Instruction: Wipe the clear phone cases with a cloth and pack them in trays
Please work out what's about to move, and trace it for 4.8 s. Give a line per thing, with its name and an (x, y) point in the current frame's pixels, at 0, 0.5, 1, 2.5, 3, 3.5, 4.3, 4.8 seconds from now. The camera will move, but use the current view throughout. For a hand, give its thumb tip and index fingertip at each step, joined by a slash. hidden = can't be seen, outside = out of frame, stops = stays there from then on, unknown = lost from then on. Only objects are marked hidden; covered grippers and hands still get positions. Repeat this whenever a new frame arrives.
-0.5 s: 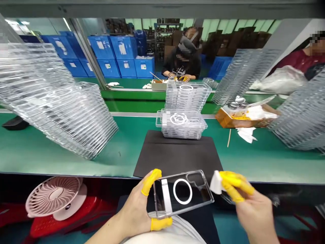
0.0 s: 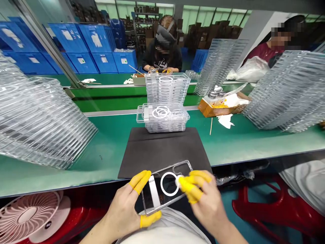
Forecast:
clear phone case with white ring: (168, 185) (169, 186) (174, 196) (0, 87) outside (29, 76) stops
small white wiping cloth: (179, 182) (203, 182) (222, 174) hidden hidden (204, 145) (215, 125) (215, 92)
left hand: (156, 208)/(150, 174) (155, 206)/(150, 174) (154, 226)/(146, 179) unknown
right hand: (191, 189)/(181, 184) (211, 185)/(211, 180) (229, 174)/(233, 168) unknown

